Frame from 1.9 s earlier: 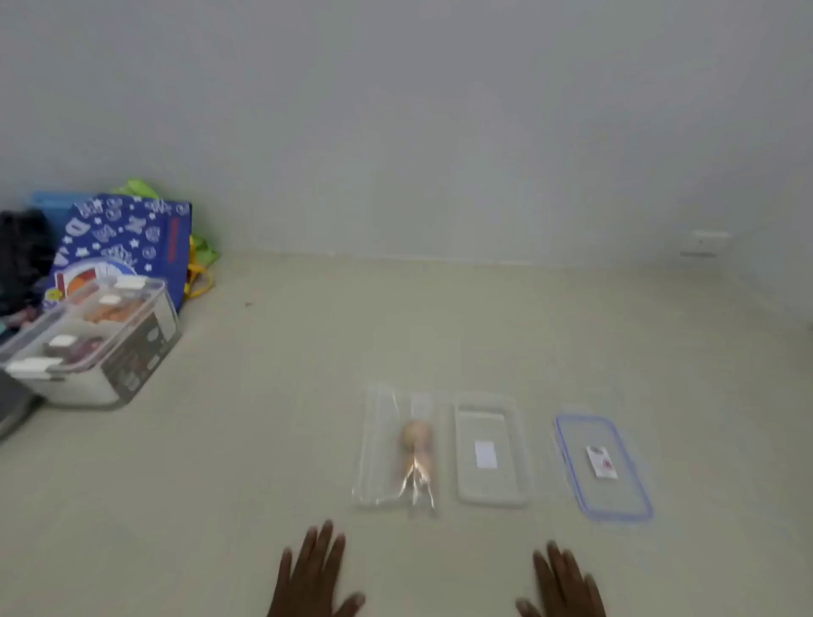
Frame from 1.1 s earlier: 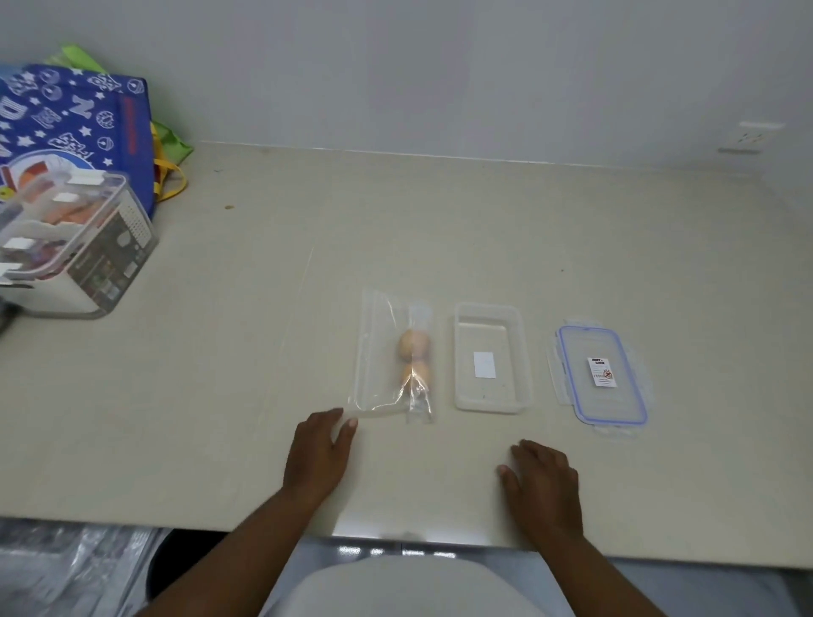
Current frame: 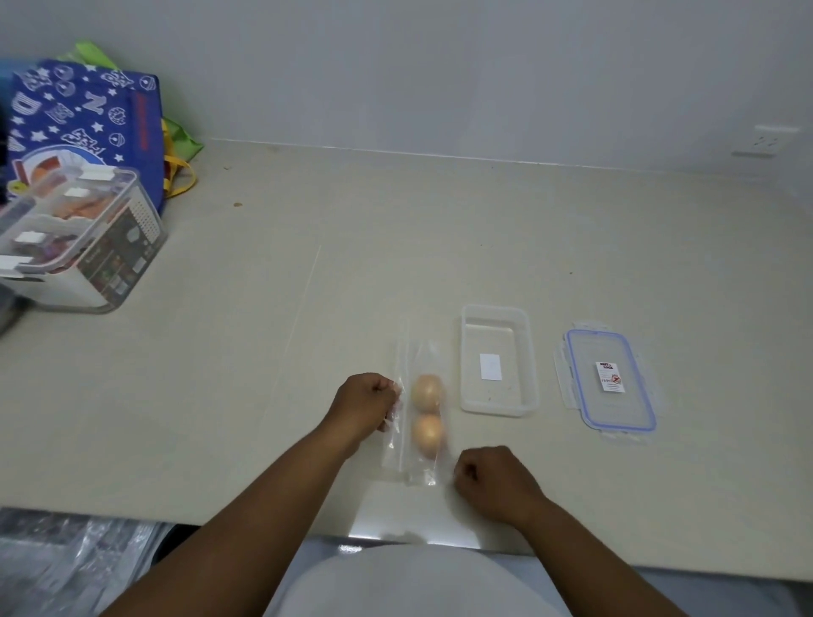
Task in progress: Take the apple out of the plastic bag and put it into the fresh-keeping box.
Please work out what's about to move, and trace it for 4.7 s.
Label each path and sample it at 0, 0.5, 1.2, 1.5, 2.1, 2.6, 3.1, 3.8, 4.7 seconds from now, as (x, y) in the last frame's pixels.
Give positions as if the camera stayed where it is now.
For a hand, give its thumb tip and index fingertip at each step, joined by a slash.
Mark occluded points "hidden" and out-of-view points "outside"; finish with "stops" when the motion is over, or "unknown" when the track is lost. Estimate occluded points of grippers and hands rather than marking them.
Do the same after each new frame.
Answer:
clear plastic zip bag: (417, 407) (427, 450) (413, 441) (416, 433) (412, 435) (422, 425) (423, 424) (414, 442) (422, 438)
green-orange apple: (427, 392) (423, 401) (418, 414) (419, 415) (413, 410) (483, 347) (486, 376) (493, 385) (493, 385)
orange apple: (428, 433) (427, 471) (409, 456) (416, 455) (413, 456) (416, 450) (416, 452) (407, 446) (487, 342)
left hand: (394, 391)/(399, 404) (423, 429)/(420, 432) (353, 409)/(355, 423) (382, 420)/(386, 413) (373, 415)/(378, 411) (370, 411)/(376, 407) (372, 413)/(378, 412) (370, 430)/(378, 427) (371, 434)/(378, 431)
right hand: (462, 466)/(464, 482) (437, 419)/(435, 430) (493, 424)/(493, 436) (454, 404)/(456, 404) (416, 431)/(413, 396) (476, 371)/(481, 328) (483, 387)/(484, 354) (421, 452)/(412, 442) (483, 352)/(490, 326)

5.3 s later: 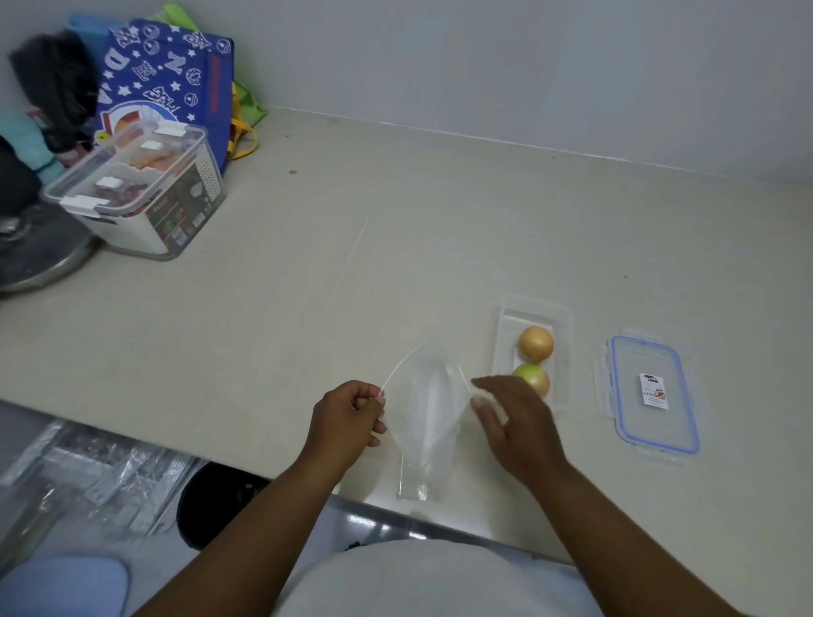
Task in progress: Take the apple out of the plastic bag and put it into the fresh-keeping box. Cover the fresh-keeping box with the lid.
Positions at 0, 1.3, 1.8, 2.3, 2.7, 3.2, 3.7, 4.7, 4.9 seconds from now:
clear plastic zip bag: (426, 417) (386, 349) (379, 335) (372, 342) stops
clear lid with blue rim: (653, 393) (653, 393) (653, 393) (653, 393) (658, 395) (663, 385) (542, 349) stops
left hand: (376, 398)/(382, 401) (351, 369)/(347, 334) (388, 364)/(384, 334) (620, 394)/(609, 371) (642, 393)/(599, 367) (634, 380)/(588, 348) (517, 343)/(483, 320) (513, 347)/(495, 345) (512, 345)/(494, 342)
right hand: (478, 396)/(475, 379) (388, 379)/(404, 344) (405, 394)/(428, 356) (661, 426)/(684, 414) (684, 405)/(708, 419) (684, 403)/(713, 423) (566, 360)/(593, 358) (557, 359)/(578, 365) (555, 361)/(575, 368)

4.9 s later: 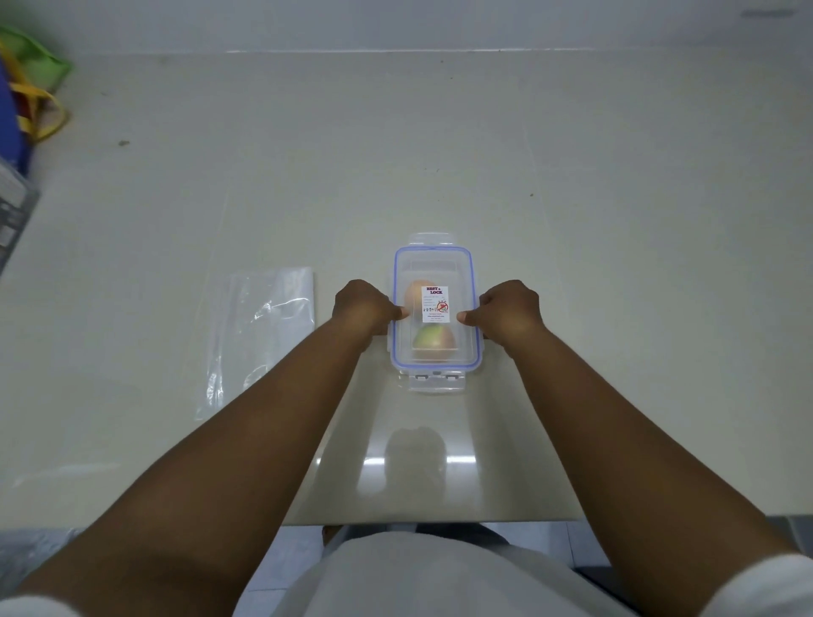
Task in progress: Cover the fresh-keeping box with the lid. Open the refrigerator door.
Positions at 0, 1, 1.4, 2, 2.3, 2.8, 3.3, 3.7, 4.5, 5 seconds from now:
green-orange apple: (434, 340) (434, 340) (441, 364) (435, 386) (436, 385) (435, 382) (436, 382) (431, 393) stops
orange apple: (418, 296) (418, 296) (393, 347) (380, 374) (386, 384) (384, 376) (380, 381) stops
clear fresh-keeping box: (434, 314) (435, 312) (418, 361) (411, 372) (412, 372) (413, 368) (411, 366) stops
clear lid with blue rim: (434, 307) (435, 304) (418, 350) (414, 361) (415, 361) (416, 357) (417, 351) (429, 343) stops
left hand: (410, 309)/(390, 309) (406, 308)/(393, 309) (359, 342)/(334, 351) (352, 377)/(331, 373) (349, 379)/(331, 376) (349, 376)/(334, 378) (351, 372)/(335, 374) (383, 396)/(369, 375) outside outside
right hand: (457, 316)/(481, 317) (459, 311)/(472, 315) (439, 328)/(420, 316) (466, 369)/(488, 368) (466, 367)/(484, 383) (466, 362)/(475, 370) (473, 362)/(472, 373) (516, 473)/(538, 450) unknown

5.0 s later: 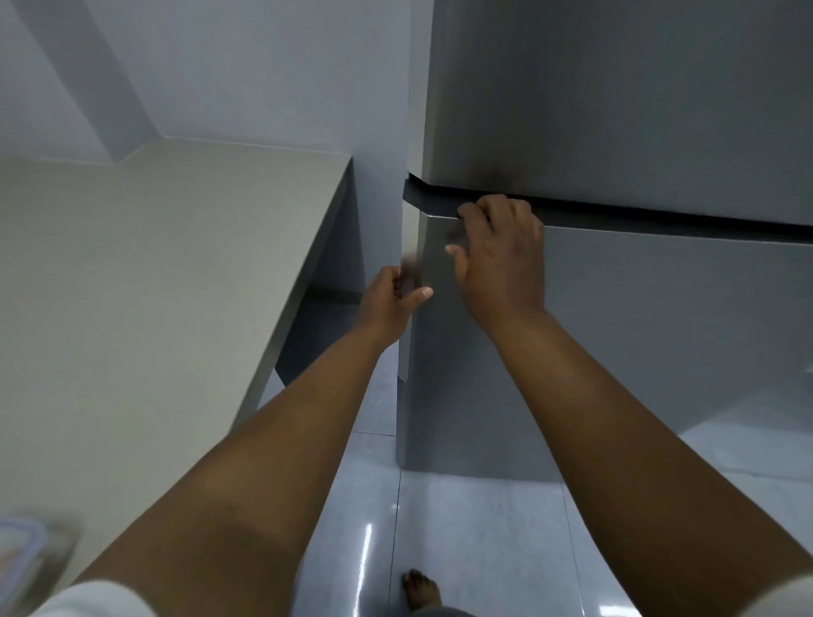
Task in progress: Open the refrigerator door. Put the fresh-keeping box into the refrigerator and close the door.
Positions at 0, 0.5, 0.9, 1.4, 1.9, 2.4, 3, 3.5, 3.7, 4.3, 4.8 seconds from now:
green-orange apple: outside outside outside outside outside outside outside (45, 616) (157, 599) (469, 494) (513, 425)
orange apple: outside outside outside outside outside outside outside outside outside (413, 497) (479, 421)
clear fresh-keeping box: outside outside outside outside outside outside outside outside (146, 591) (435, 486) (491, 417)
clear lid with blue rim: (13, 560) (13, 560) (13, 560) (13, 560) (13, 560) (13, 560) outside (51, 594) (162, 568) (437, 482) (491, 415)
grey refrigerator door: (597, 356) (642, 504) outside outside (696, 540) stops
left hand: (429, 294)/(410, 283) (468, 527)/(454, 484) outside outside outside outside outside outside outside (386, 511)/(386, 483) (450, 424)/(453, 407)
right hand: (456, 252)/(472, 219) (465, 466)/(564, 412) outside unknown

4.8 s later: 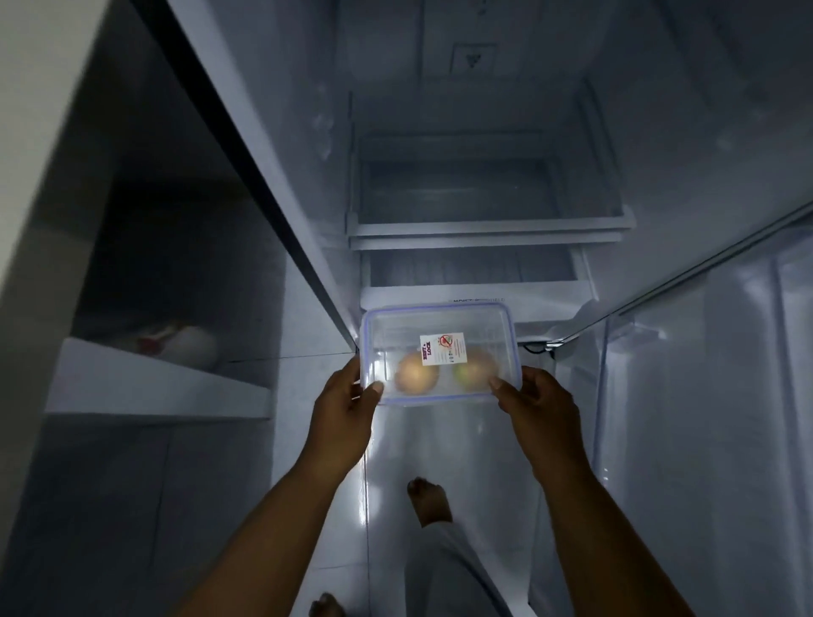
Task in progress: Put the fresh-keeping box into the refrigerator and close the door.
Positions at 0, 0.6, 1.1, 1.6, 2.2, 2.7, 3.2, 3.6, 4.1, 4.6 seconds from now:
green-orange apple: (475, 370) (474, 237) (468, 199) (467, 197) (482, 213) (482, 213) (482, 213) (482, 213) hidden hidden
orange apple: (417, 373) (443, 238) (440, 201) (441, 198) (451, 213) (451, 213) (451, 213) (451, 213) hidden hidden
clear fresh-keeping box: (440, 356) (460, 230) (453, 197) (457, 194) (469, 215) (469, 215) (469, 215) (469, 215) hidden hidden
clear lid with blue rim: (441, 350) (460, 220) (455, 185) (459, 185) (471, 196) (471, 196) (471, 196) (471, 196) hidden hidden
grey refrigerator door: (711, 433) (711, 433) (711, 433) (711, 433) (711, 433) (711, 433) outside (806, 435) (679, 287) (620, 236)
left hand: (377, 376)/(381, 346) (421, 245)/(417, 231) (415, 199)/(399, 195) (414, 207)/(386, 205) (457, 509)/(446, 460) unknown
right hand: (491, 374)/(501, 372) (495, 228)/(497, 244) (490, 189)/(500, 213) (499, 205)/(505, 225) (595, 583)/(620, 537) unknown

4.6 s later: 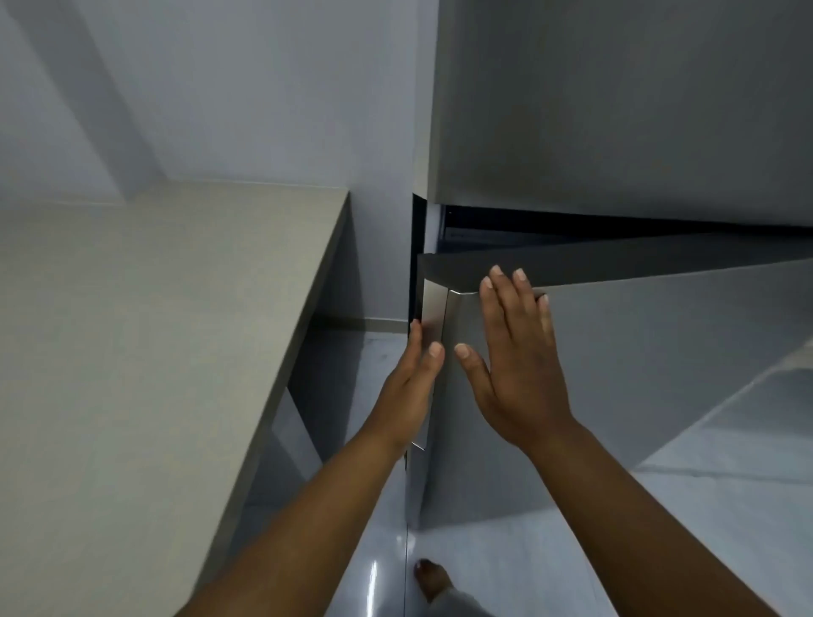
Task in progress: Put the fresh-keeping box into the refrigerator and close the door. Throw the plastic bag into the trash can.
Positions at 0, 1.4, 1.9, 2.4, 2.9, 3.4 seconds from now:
left hand: (438, 339)/(418, 311) outside/(90, 616) outside outside outside outside
right hand: (459, 334)/(486, 277) (190, 565)/(175, 539) outside outside outside outside

